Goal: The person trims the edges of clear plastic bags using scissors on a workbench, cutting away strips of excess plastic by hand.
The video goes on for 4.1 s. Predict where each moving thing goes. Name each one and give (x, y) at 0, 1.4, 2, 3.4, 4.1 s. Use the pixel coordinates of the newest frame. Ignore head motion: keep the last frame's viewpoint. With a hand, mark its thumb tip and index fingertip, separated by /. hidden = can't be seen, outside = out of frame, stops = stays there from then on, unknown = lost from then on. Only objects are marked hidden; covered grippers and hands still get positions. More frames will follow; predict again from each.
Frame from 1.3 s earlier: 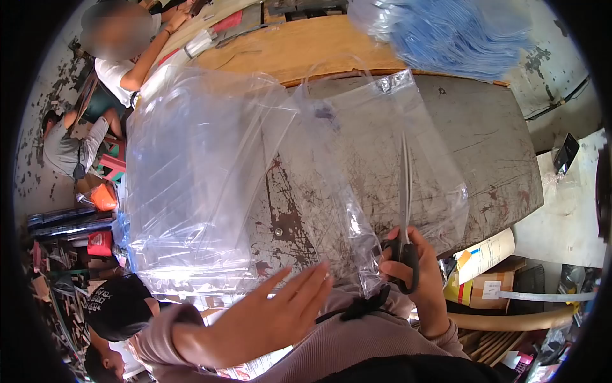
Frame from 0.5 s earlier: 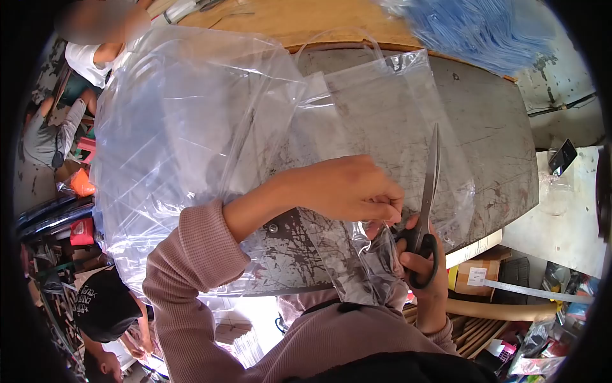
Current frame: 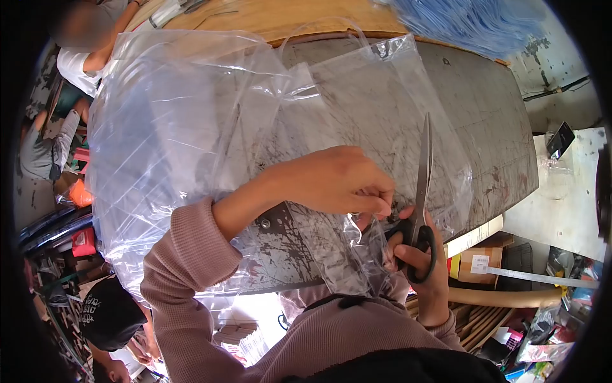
black-handled scissors: (421, 206) (401, 272) (404, 266) (404, 254) (397, 249)
clear plastic bag with handles: (373, 153) (379, 151) (392, 140) (385, 142) (381, 141)
left hand: (386, 212)/(375, 213) (387, 218)/(379, 195) (400, 188)/(402, 164) (380, 275)/(388, 250) (383, 285)/(395, 268)
right hand: (398, 247)/(403, 214) (397, 305)/(415, 288) (398, 308)/(402, 292) (398, 302)/(418, 269) (388, 301)/(409, 270)

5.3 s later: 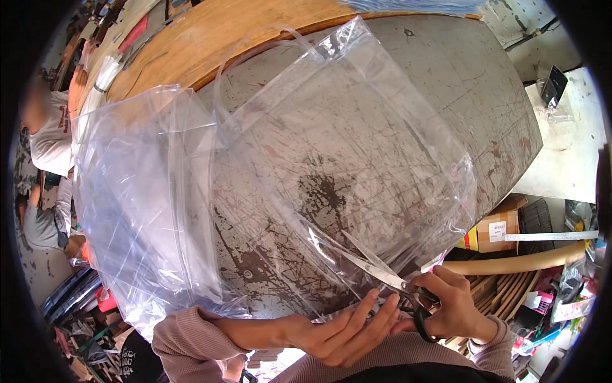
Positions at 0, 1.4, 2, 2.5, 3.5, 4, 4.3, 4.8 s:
black-handled scissors: (392, 281) (420, 288) (439, 178) stops
clear plastic bag with handles: (349, 158) (350, 170) (349, 173) (348, 170) (342, 171) (347, 171) (351, 166) (353, 166)
left hand: (381, 328)/(391, 308) (375, 340)/(387, 322) (373, 326)/(387, 312) (378, 327)/(391, 310) (359, 307)/(398, 284) (362, 310)/(401, 287) (360, 310)/(401, 289) (367, 309)/(403, 287)
right hand: (394, 334)/(412, 289) (414, 329)/(422, 290) (448, 232)/(453, 208) (390, 271)/(385, 264) (422, 96)/(423, 84) (545, 290)/(542, 239) (352, 253)/(353, 229) (571, 254)/(568, 267)

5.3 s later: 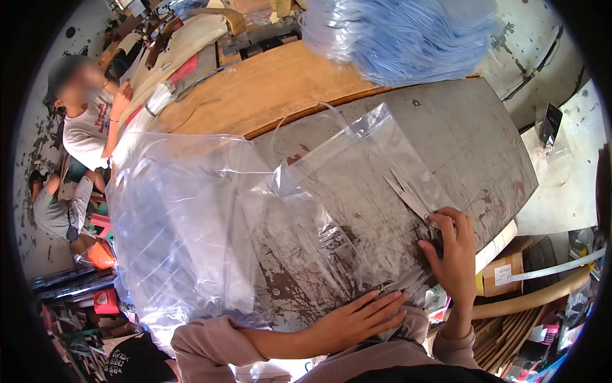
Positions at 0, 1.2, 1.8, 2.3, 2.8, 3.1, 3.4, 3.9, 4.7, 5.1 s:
black-handled scissors: (425, 214) (436, 200) (441, 207) (441, 207) (429, 219) (429, 215) (422, 240) (388, 255) (423, 228) (417, 224)
clear plastic bag with handles: (361, 211) (383, 207) (386, 198) (390, 208) (371, 213) (367, 215) (329, 224) (44, 292) (252, 222) (261, 213)
left hand: (373, 330)/(402, 310) (377, 314)/(369, 283) (383, 308)/(376, 277) (390, 319)/(353, 283) (368, 327)/(313, 279) (348, 320)/(316, 270) (308, 342)/(294, 288) (166, 379)/(103, 367) (316, 356)/(322, 311) (366, 233)/(369, 217)
right hand: (426, 240)/(436, 221) (437, 222)/(448, 207) (422, 267)/(429, 253) (387, 309)/(389, 292) (429, 267)/(444, 238) (432, 255)/(446, 229) (450, 260)/(452, 226) (432, 293)/(397, 249) (429, 267)/(436, 240) (425, 262)/(436, 238)

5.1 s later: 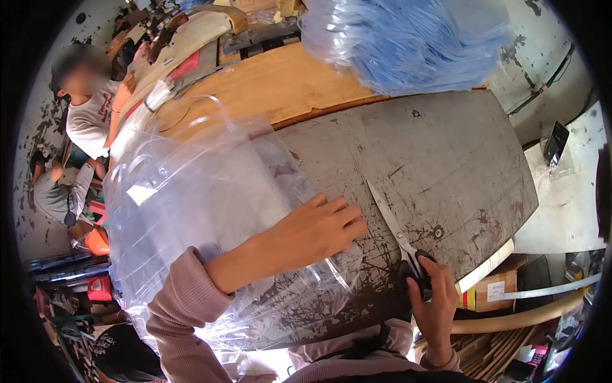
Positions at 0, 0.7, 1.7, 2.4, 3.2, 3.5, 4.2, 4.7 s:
black-handled scissors: (404, 243) (396, 233) (396, 233) (396, 233) (416, 278) (391, 317) (390, 314) (386, 314)
clear plastic bag with handles: (244, 220) (244, 235) (254, 238) (250, 225) (257, 226) stops
left hand: (349, 248)/(354, 232) (358, 271)/(355, 265) (364, 286)/(365, 279) (362, 328)/(382, 308) (352, 333)/(354, 337) (356, 332)/(347, 336) (354, 332)/(344, 337) (350, 333)/(350, 334)
right hand: (410, 282)/(422, 259) (361, 290)/(375, 276) (377, 297)/(368, 303) (381, 284)/(376, 293) (422, 312)/(436, 273) (401, 337)/(419, 313) (377, 356)/(395, 323) (379, 348)/(401, 320)

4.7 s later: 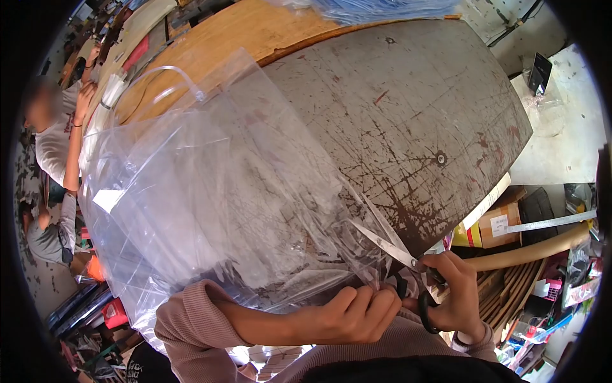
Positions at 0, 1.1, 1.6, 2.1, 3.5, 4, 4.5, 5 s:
black-handled scissors: (407, 259) (406, 262) (404, 258) (403, 258) (414, 189) stops
left hand: (370, 291)/(370, 292) (369, 287)/(370, 289) (375, 288)/(361, 302) (374, 294)/(373, 293) (377, 292)/(368, 295) (378, 293)/(365, 298) (379, 295)/(390, 281) (376, 305)/(391, 292)
right hand: (405, 301)/(423, 264) (410, 320)/(405, 277) (409, 321)/(404, 277) (405, 319)/(404, 271) (439, 230)/(440, 191) (392, 246)/(388, 235) (387, 176)/(385, 165) outside

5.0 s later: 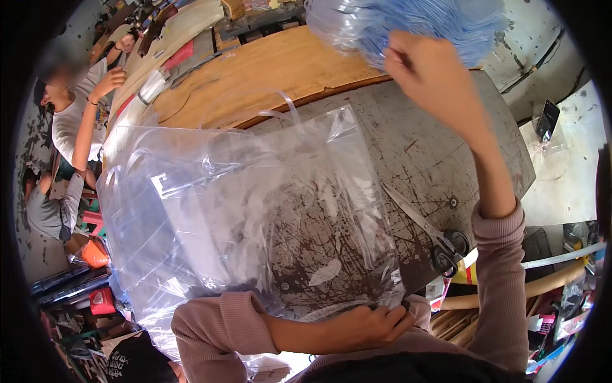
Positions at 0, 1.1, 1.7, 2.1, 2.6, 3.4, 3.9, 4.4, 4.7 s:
black-handled scissors: (428, 230) (428, 230) (431, 229) (441, 254) (411, 274) (402, 284) (402, 284) (403, 278) (411, 268)
clear plastic bag with handles: (282, 215) (275, 228) (273, 226) (276, 234) (280, 230) (281, 228) (281, 227) (276, 225) (282, 204)
left hand: (387, 324)/(401, 313) (407, 241)/(409, 224) (380, 228)/(366, 222) (376, 218)/(371, 211) (378, 219)/(371, 211) (382, 214)/(371, 207) (383, 211)/(381, 205) (376, 174)/(381, 168) (382, 281)/(398, 272)
right hand: (388, 58)/(405, 60) (386, 242)/(383, 241) (451, 264)/(450, 230) (430, 300)/(445, 252) (417, 299)/(431, 281) (389, 318)/(400, 301) (389, 317)/(398, 298) (391, 315)/(396, 294) (402, 307)/(404, 287)

